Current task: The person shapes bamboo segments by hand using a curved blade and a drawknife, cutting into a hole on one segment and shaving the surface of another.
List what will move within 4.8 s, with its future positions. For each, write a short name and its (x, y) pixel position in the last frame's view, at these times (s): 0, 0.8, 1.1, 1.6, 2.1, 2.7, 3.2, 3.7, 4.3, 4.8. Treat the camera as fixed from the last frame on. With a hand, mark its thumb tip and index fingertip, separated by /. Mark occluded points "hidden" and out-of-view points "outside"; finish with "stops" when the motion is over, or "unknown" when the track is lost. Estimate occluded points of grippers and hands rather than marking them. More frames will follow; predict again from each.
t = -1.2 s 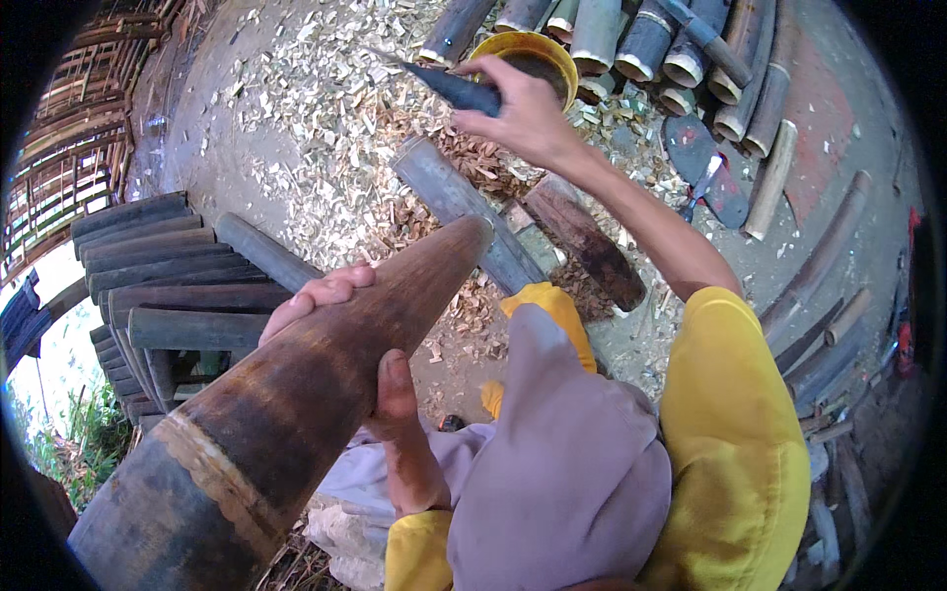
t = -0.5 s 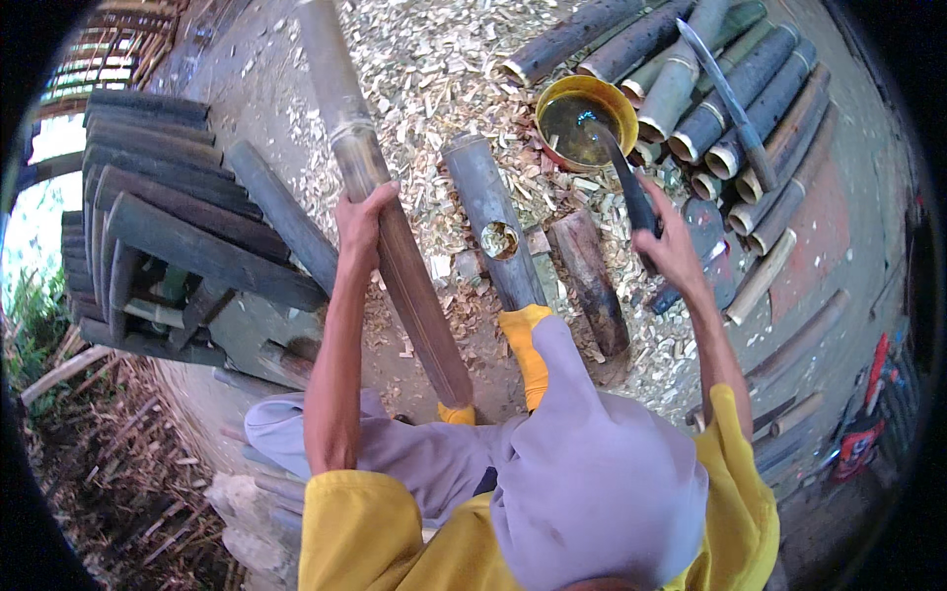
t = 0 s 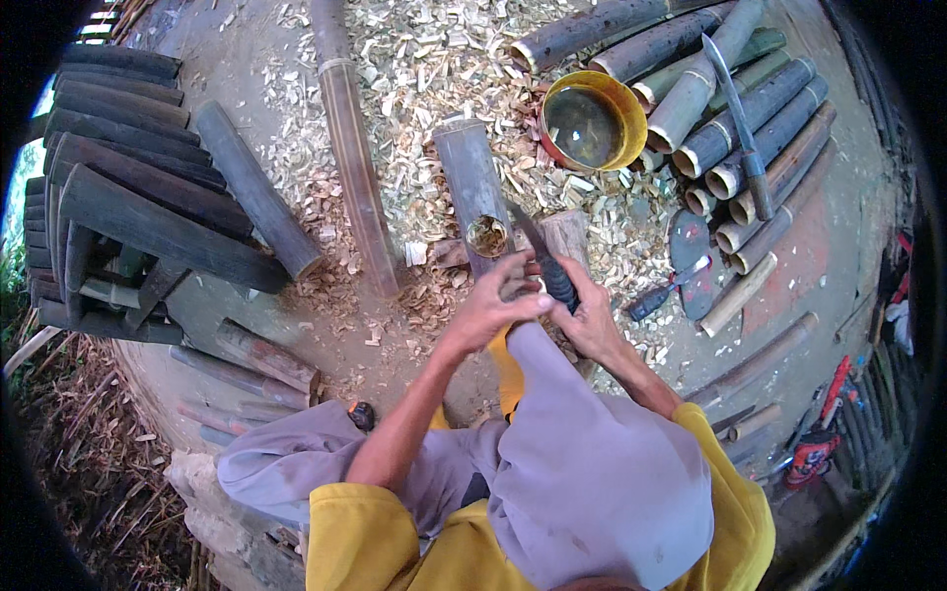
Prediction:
black-handled curved knife: (545, 260) (570, 241) (576, 258) (551, 257) (519, 256) (479, 306) (520, 260) (506, 279) (509, 286) (428, 226)
grey bamboo segment with hole: (479, 207) (484, 215) (455, 225) (434, 208) stops
left hand: (536, 291)/(526, 257) (497, 157)/(448, 114) (462, 168)/(415, 136) (443, 279)/(433, 263) (501, 240)/(531, 226) (487, 279)/(500, 297) (504, 244)/(531, 244) (498, 258)/(517, 267) (499, 270)/(516, 282) (473, 299)/(458, 268)
right hand: (551, 301)/(553, 252) (547, 276)/(556, 265) (548, 289)/(560, 275) (556, 292)/(544, 238) (554, 232)/(512, 237) (492, 335)/(481, 284) (563, 251)/(508, 244) (533, 296)/(499, 265) (520, 308)/(492, 275) (446, 269)/(450, 202)

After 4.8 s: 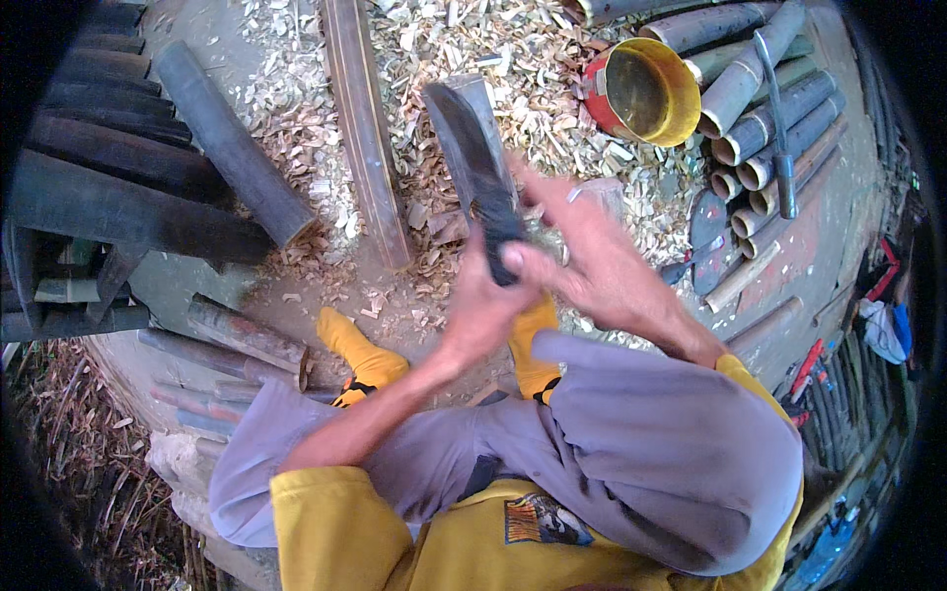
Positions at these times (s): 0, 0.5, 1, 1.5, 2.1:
black-handled curved knife: (485, 192) (384, 218) (407, 285) (395, 277) (503, 327)
left hand: (532, 282)/(506, 240) (355, 225)/(369, 198) (394, 300)/(402, 274) (385, 297)/(392, 265) (516, 348)/(497, 328)
right hand: (522, 252)/(527, 168) (417, 251)/(409, 210) (446, 278)/(423, 258) (441, 276)/(413, 251) (521, 309)/(507, 306)

